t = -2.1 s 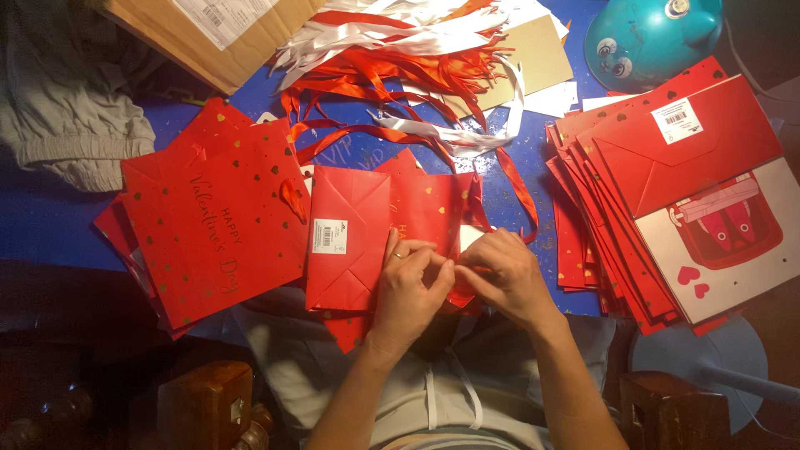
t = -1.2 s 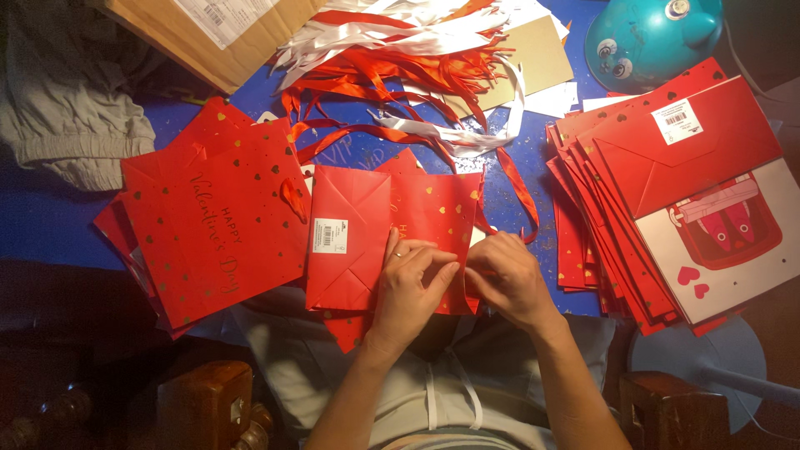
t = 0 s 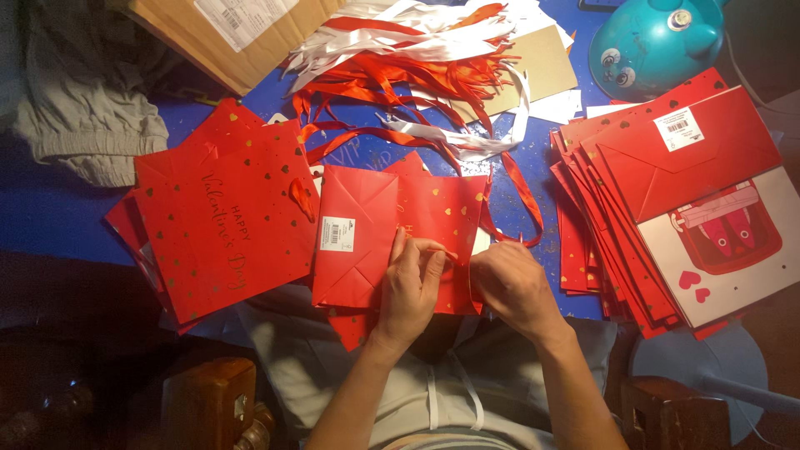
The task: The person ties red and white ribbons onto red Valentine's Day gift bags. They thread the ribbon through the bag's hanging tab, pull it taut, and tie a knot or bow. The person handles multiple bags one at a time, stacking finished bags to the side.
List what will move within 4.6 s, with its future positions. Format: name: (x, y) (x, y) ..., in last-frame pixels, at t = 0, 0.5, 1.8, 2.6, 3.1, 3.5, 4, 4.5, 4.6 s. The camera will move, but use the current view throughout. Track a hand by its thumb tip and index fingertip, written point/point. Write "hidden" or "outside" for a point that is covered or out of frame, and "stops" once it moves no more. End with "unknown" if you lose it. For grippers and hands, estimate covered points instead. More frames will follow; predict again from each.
red satin ribbon: (445, 254) (447, 259) (431, 252) (433, 259) (421, 268) (411, 278) (403, 276) stops
left hand: (443, 253)/(442, 252) (449, 258)/(445, 258) (443, 260)/(439, 257) (461, 276)/(459, 267) (451, 280)/(451, 270) (457, 286)/(447, 266) (453, 281)/(437, 261) (427, 262)/(432, 258) (454, 274)/(444, 254)

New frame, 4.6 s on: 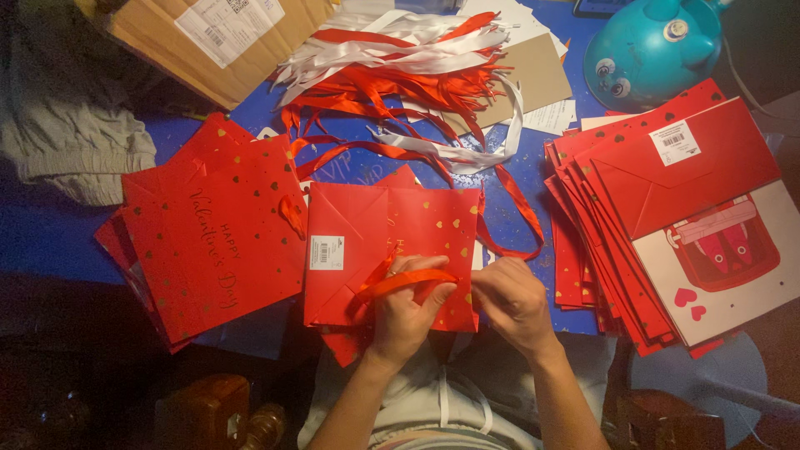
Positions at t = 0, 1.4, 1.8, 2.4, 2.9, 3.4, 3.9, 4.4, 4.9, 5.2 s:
red satin ribbon: (395, 283) (376, 302) (334, 333) (443, 278) (440, 278) (440, 278) (447, 282) (447, 278) stops
left hand: (450, 285)/(439, 265) (413, 293)/(402, 288) (177, 403)/(196, 367) (443, 231)/(435, 246) (446, 242)/(430, 258) (446, 235)/(433, 256) (457, 245)/(447, 249) (451, 241)/(441, 245) (452, 244)/(443, 243) (452, 241)/(445, 227)
right hand: (473, 290)/(470, 277) (469, 280)/(476, 273) (468, 280)/(474, 274) (472, 283)/(475, 235) (470, 245)/(468, 223) (463, 250)/(462, 229) (470, 245)/(468, 235) (472, 243)/(470, 228) (480, 239)/(476, 232) (482, 241)/(483, 219)

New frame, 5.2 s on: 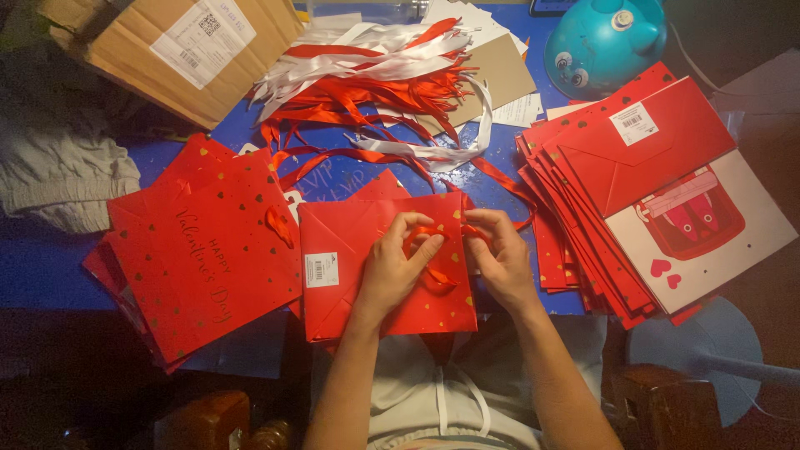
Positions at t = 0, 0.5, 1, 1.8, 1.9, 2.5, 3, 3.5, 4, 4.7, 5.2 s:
red satin ribbon: (438, 269) (436, 269) (482, 240) (477, 246) (499, 232) (504, 233) (511, 230) (518, 228) (522, 244) (525, 263) (482, 259)
left hand: (439, 238)/(432, 225) (436, 241)/(434, 236) (437, 246)/(435, 240) (435, 242)/(431, 237) (434, 242)/(431, 237) (434, 244)/(432, 233) (442, 247)/(434, 232) (439, 250)/(436, 241) (441, 249)/(438, 240) (458, 260)/(437, 217) (427, 250)/(416, 208)
right hand: (468, 236)/(468, 214) (475, 232)/(473, 227) (462, 238)/(461, 230) (458, 237)/(458, 227) (480, 226)/(479, 220) (474, 228)/(472, 224) (487, 222)/(484, 217) (497, 221)/(494, 217) (483, 228)/(479, 226) (487, 244)/(488, 236) (457, 250)/(453, 240)

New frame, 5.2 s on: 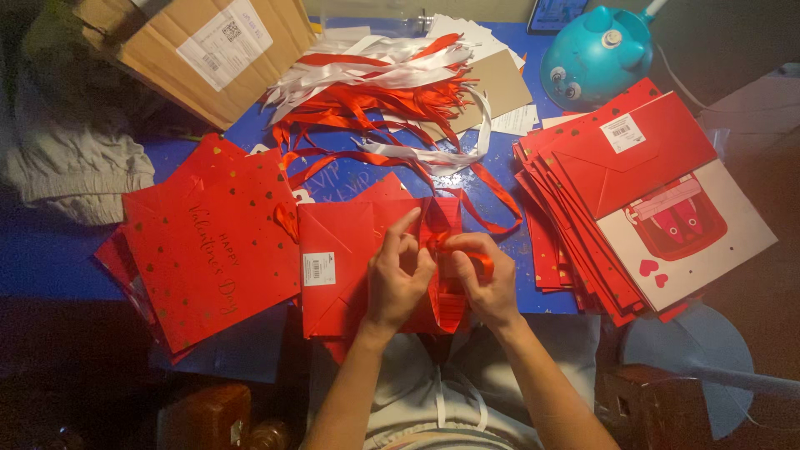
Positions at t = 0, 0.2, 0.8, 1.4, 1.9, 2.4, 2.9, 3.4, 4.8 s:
red Valentine's gift bag with gold hearts: (381, 267) (381, 271) (385, 280) (393, 283) (469, 257) (414, 234) (211, 243) stops
red satin ribbon: (479, 260) (458, 259) (420, 262) (474, 268) (522, 272) (390, 233) (268, 197) stops
red Valentine's gift bag with white hang tab: (370, 269) (370, 269) (370, 269) (370, 269) (370, 269) (370, 269) (370, 269) (380, 256) (388, 258)
left hand: (426, 252)/(416, 211) (435, 265)/(435, 225) (416, 274)/(407, 229) (454, 295)/(440, 240) (480, 345)/(456, 287) (457, 311)/(468, 292) (369, 264)/(343, 219) (446, 293)/(432, 223) (466, 313)/(458, 241)
right hand: (455, 252)/(451, 243) (441, 264)/(436, 235) (462, 280)/(447, 260) (474, 281)/(474, 239) (544, 265)/(545, 231) (492, 295)/(505, 235) (407, 278)/(390, 255) (466, 238)/(460, 222) (481, 213)/(482, 210)

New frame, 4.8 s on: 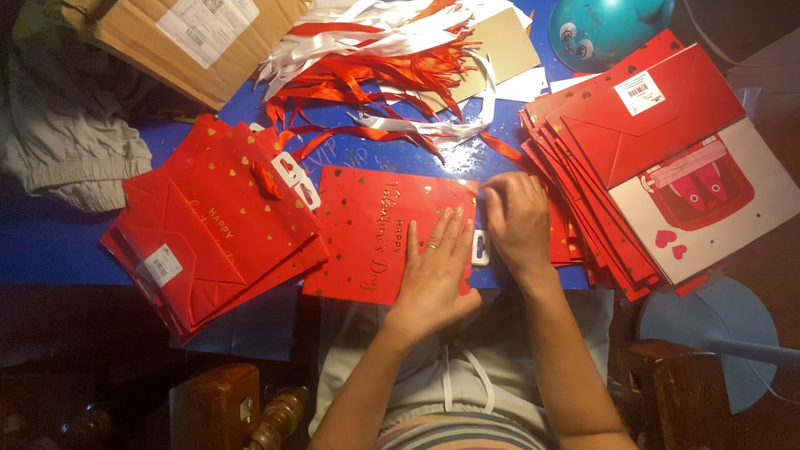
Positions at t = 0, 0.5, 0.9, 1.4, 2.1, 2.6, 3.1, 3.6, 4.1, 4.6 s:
red satin ribbon: (512, 154) (521, 169) (521, 167) (518, 173) (521, 177) (510, 184) (503, 200) (505, 206) (481, 239) (442, 260)
left hand: (475, 291)/(465, 218) (462, 248)/(437, 198) (452, 246)/(438, 206) (444, 247)/(440, 238) (444, 255)/(441, 255) (443, 256)/(443, 245) (419, 247)/(416, 230) (443, 264)/(435, 224) (439, 260)/(433, 257) (437, 261)/(435, 259)
right hand: (489, 188)/(489, 185) (493, 216)/(492, 203) (490, 220)/(490, 210) (455, 257)/(457, 248) (460, 255)/(463, 244) (460, 257)/(462, 249) (463, 256)/(464, 248) (462, 257)/(460, 242) (463, 257)/(459, 240) (464, 261)/(458, 247)

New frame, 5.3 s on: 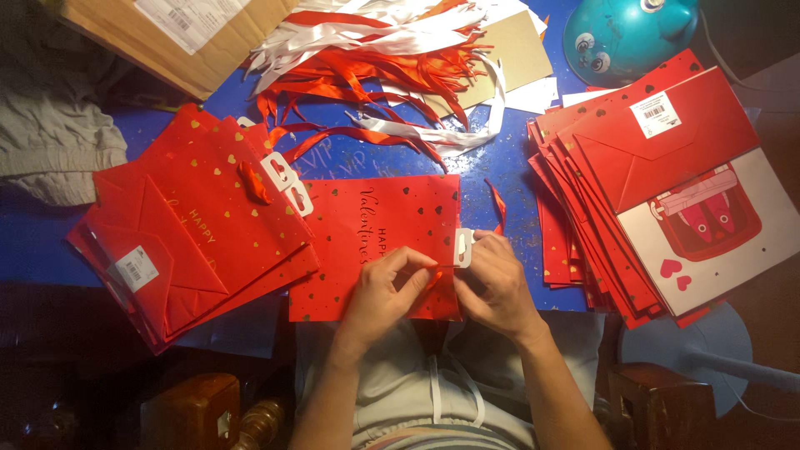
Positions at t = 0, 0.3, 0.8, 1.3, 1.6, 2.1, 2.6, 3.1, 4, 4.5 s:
red Valentine's gift bag with white hang tab: (376, 249) (377, 249) (376, 249) (377, 249) (377, 249) (377, 248) (377, 248) (388, 239) (388, 238) (392, 254)
red satin ribbon: (444, 266) (435, 282) (428, 263) (432, 269) (420, 266) (422, 254) (412, 248) (390, 255) (356, 300) (440, 259)
left hand: (430, 275)/(433, 268) (429, 286)/(433, 269) (419, 250)/(416, 250) (428, 260)/(424, 257) (436, 272)/(432, 257) (431, 263)/(420, 245) (413, 245)/(409, 248) (365, 244)/(368, 243) (306, 299)/(290, 298) (449, 225)/(448, 207)
right hand: (454, 277)/(449, 258) (454, 274)/(453, 259) (452, 273)/(454, 264) (454, 277)/(448, 258) (451, 276)/(448, 254) (455, 277)/(449, 255) (447, 292)/(455, 264) (471, 253)/(468, 243) (469, 255)/(471, 245) (493, 270)/(470, 256)

